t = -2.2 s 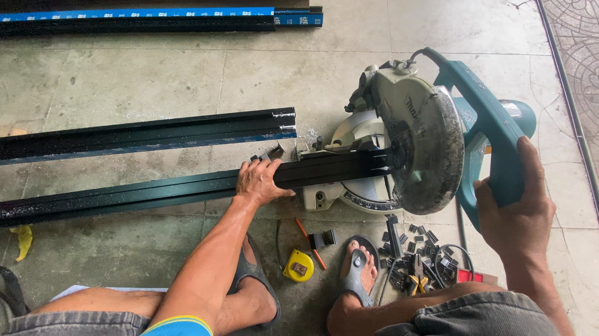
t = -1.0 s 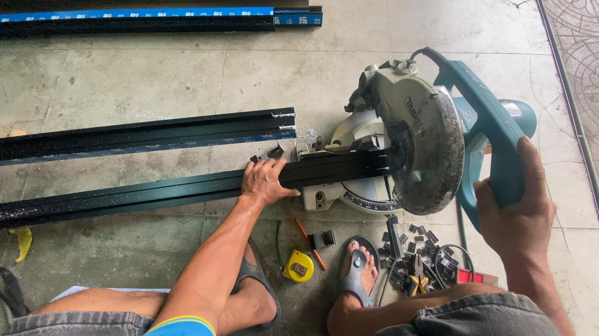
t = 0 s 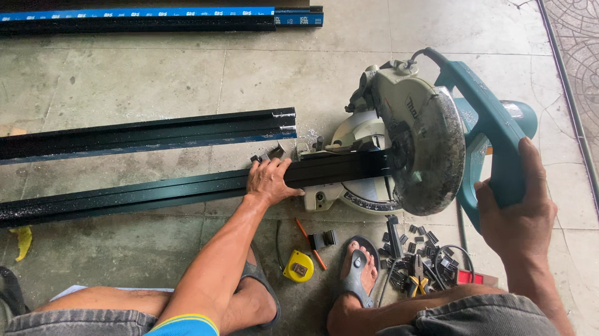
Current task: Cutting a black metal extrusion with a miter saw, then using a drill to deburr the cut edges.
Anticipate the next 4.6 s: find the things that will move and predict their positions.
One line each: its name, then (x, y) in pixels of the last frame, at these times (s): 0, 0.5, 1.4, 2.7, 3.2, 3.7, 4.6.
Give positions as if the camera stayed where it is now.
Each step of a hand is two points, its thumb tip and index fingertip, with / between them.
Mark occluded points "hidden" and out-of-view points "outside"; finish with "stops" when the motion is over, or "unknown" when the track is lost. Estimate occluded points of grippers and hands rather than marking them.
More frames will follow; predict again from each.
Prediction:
long black metal extrusion: (194, 189) (193, 189) (196, 189) (201, 195) (201, 195) (211, 195) (210, 197)
Makita miter saw: (427, 145) (426, 144) (429, 143) (436, 102) stops
short black extrusion offcut: (322, 240) (322, 240) (322, 240) (325, 236) (377, 226) (365, 177) (363, 177)
left hand: (304, 195)/(288, 161) (304, 195)/(289, 161) (305, 195)/(290, 160) (313, 245)/(317, 243) (371, 245)/(378, 235) (361, 199)/(361, 157) (362, 194)/(360, 153)
right hand: (483, 188)/(526, 143) (484, 188)/(526, 143) (488, 182)/(532, 131) (472, 180)/(511, 158) (374, 248)/(368, 204) (379, 198)/(376, 160) (372, 195)/(369, 154)

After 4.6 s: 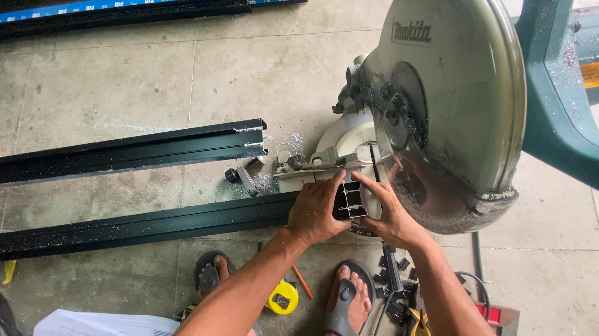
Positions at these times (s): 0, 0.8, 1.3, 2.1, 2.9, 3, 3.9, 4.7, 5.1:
long black metal extrusion: (178, 223) (187, 221) (191, 220) (186, 221) (166, 224) (165, 225) (193, 204) stops
Makita miter saw: (438, 117) (438, 117) (438, 117) (438, 117) (438, 117) (438, 117) (438, 117) (429, 160) (425, 162)
short black extrusion offcut: (349, 200) (350, 199) (347, 199) (347, 198) (349, 198) (349, 202) (308, 276) stops
left hand: (349, 220)/(344, 172) (352, 218)/(347, 181) (356, 218)/(347, 179) (352, 219)/(344, 180) (351, 220)/(342, 179) (343, 224)/(336, 177) (289, 216)/(273, 167) (293, 211)/(276, 169) (296, 211)/(276, 172)
right hand: (359, 224)/(355, 173) (369, 244)/(392, 206) (367, 240)/(394, 206) (370, 237)/(394, 204) (360, 223)/(355, 172) (362, 228)/(362, 176) outside (516, 246)/outside (502, 249)/(598, 180)

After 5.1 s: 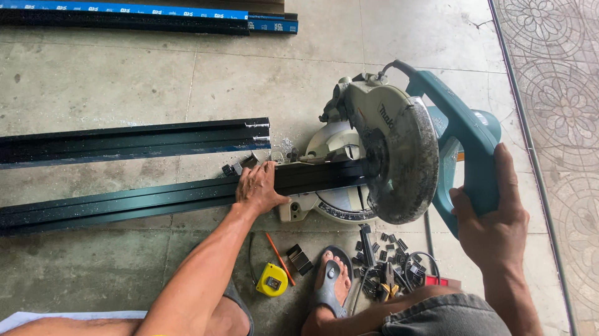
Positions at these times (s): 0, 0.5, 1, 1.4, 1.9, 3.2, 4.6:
long black metal extrusion: (184, 195) (183, 196) (182, 195) (182, 196) (182, 195) (180, 196) (170, 197)
right hand: (457, 193)/(504, 145) (457, 195)/(503, 148) (457, 195)/(503, 149) (455, 196)/(501, 150) (456, 195)/(502, 149) (453, 198)/(497, 156) (448, 203)/(494, 166)

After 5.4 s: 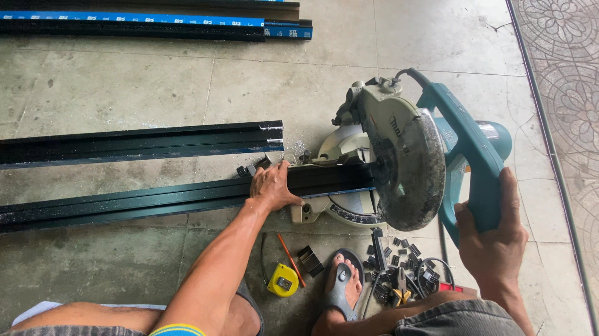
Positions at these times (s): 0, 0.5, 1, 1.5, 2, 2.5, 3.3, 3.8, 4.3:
long black metal extrusion: (187, 198) (187, 197) (187, 200) (167, 210) (183, 208) (199, 202) (203, 198) (223, 197) (229, 195)
Makita miter saw: (408, 161) (408, 160) (414, 141) (420, 122) stops
short black extrusion offcut: (310, 261) (310, 261) (310, 261) (310, 261) (335, 244) (341, 194) stops
left hand: (303, 202)/(288, 168) (304, 202)/(287, 169) (296, 209)/(281, 172) (255, 220)/(245, 192) (271, 223)/(256, 185) (347, 216)/(339, 172) (342, 210)/(336, 173) (339, 208)/(340, 177) (342, 207)/(342, 178)

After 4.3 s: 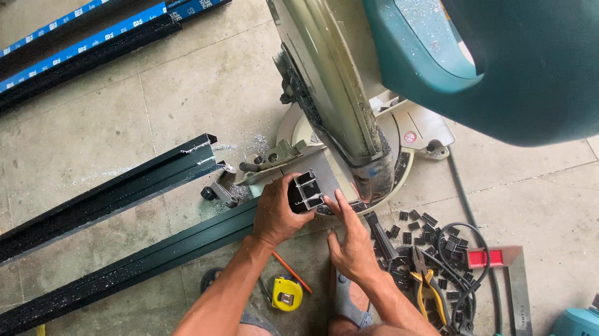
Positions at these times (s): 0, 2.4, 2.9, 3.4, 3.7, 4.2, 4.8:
long black metal extrusion: (161, 254) (133, 271) (135, 275) (137, 271) (134, 269) (124, 274) (124, 276)
short black extrusion offcut: (306, 192) (306, 190) (306, 191) (298, 192) (299, 191) (295, 196) (292, 197)
teal electric drill: (577, 324) hidden hidden outside (219, 295) (197, 253) (200, 260)
left hand: (313, 207)/(300, 176) (315, 208)/(295, 173) (314, 208)/(295, 174) (307, 210)/(287, 177) (308, 208)/(287, 178) stops

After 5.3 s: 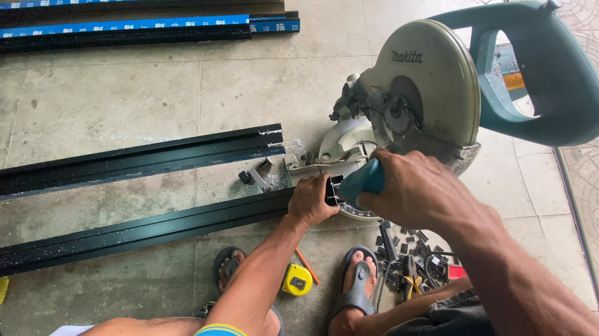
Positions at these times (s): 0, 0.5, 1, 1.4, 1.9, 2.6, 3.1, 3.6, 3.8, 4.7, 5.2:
teal electric drill: (363, 181) (366, 180) (366, 181) (365, 181) (365, 181) (354, 186) stops
right hand: (363, 207)/(376, 171) (365, 205)/(377, 169) (363, 204)/(377, 169) (365, 206)/(377, 169) (364, 206)/(377, 169) (349, 209)/(364, 172) (346, 208)/(364, 173) (347, 208)/(361, 176) (346, 208)/(360, 176) (349, 208)/(364, 180) (350, 209)/(365, 180)

